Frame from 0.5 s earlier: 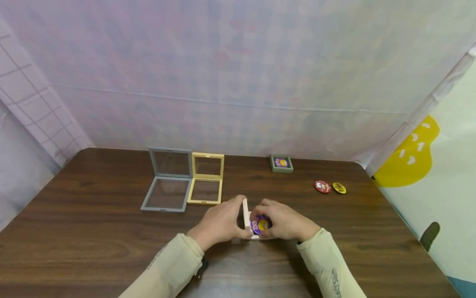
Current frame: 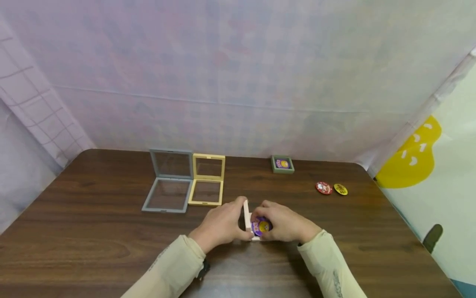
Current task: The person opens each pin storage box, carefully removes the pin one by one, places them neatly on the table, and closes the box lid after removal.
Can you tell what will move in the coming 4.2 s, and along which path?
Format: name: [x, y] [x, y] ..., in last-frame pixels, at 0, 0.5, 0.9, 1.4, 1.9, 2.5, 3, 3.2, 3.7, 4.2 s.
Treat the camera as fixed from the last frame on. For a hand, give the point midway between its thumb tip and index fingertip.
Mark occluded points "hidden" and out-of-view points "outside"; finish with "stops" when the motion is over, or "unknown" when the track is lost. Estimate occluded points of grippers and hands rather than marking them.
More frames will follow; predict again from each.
round purple and yellow pin: [261, 226] [271, 206] [321, 190] [356, 192] [350, 200] stops
right hand: [255, 228] [265, 208] [315, 189] [352, 190] [346, 198] [343, 202] [321, 193] [292, 205] [259, 231] [258, 232]

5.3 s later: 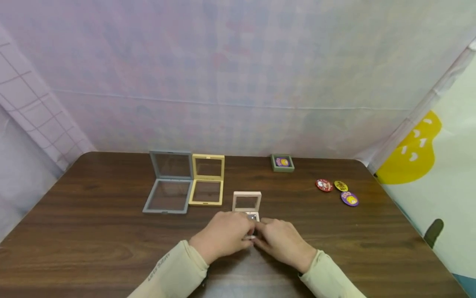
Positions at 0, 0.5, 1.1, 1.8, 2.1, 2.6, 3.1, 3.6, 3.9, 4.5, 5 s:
small pink pin storage box: [247, 209] [245, 205] [247, 201] [241, 186] [240, 183] [239, 183] stops
left hand: [247, 241] [246, 242] [240, 240] [242, 218] [242, 213] [242, 210] [243, 206] [244, 208] [244, 211] [244, 212] [240, 208]
right hand: [250, 234] [248, 225] [247, 223] [246, 225] stops

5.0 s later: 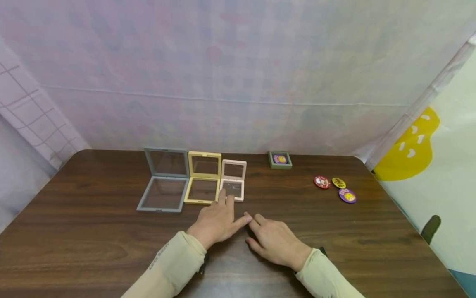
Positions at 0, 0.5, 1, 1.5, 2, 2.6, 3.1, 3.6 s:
left hand: [238, 206] [235, 207] [235, 207] [234, 209] [237, 214] [236, 217] [244, 221] [244, 223]

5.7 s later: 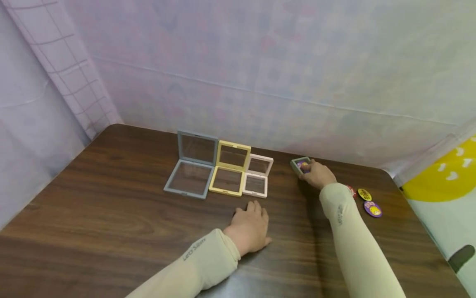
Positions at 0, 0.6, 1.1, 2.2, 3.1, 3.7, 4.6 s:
small green pin storage box: [303, 167] [302, 171] [301, 172] [292, 211] [290, 213] [286, 221] [279, 219]
right hand: [299, 170] [302, 174] [301, 177] [291, 219] [298, 224] [279, 205] [278, 214]

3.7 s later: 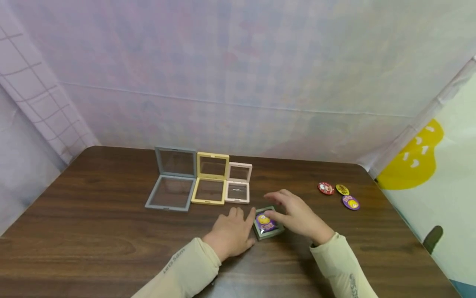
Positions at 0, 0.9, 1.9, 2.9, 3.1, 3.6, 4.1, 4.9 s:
small green pin storage box: [268, 223] [262, 222] [258, 218] [262, 221] [263, 222] [261, 225] stops
left hand: [253, 224] [250, 231] [249, 228] [260, 215] [261, 214] [260, 224] [259, 227] [257, 228]

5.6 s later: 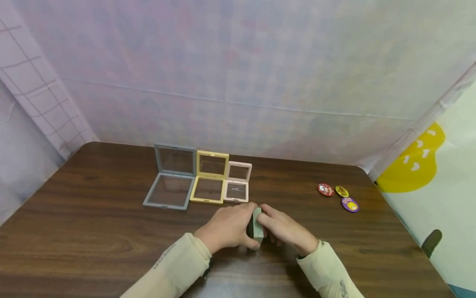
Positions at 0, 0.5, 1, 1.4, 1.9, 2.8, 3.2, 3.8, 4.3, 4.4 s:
small green pin storage box: [257, 226] [254, 224] [257, 224] [259, 227] [258, 227] [262, 230] stops
right hand: [256, 219] [254, 218] [256, 217] [254, 216] [254, 215] [256, 214] [259, 212] [262, 213] [265, 214] [266, 214]

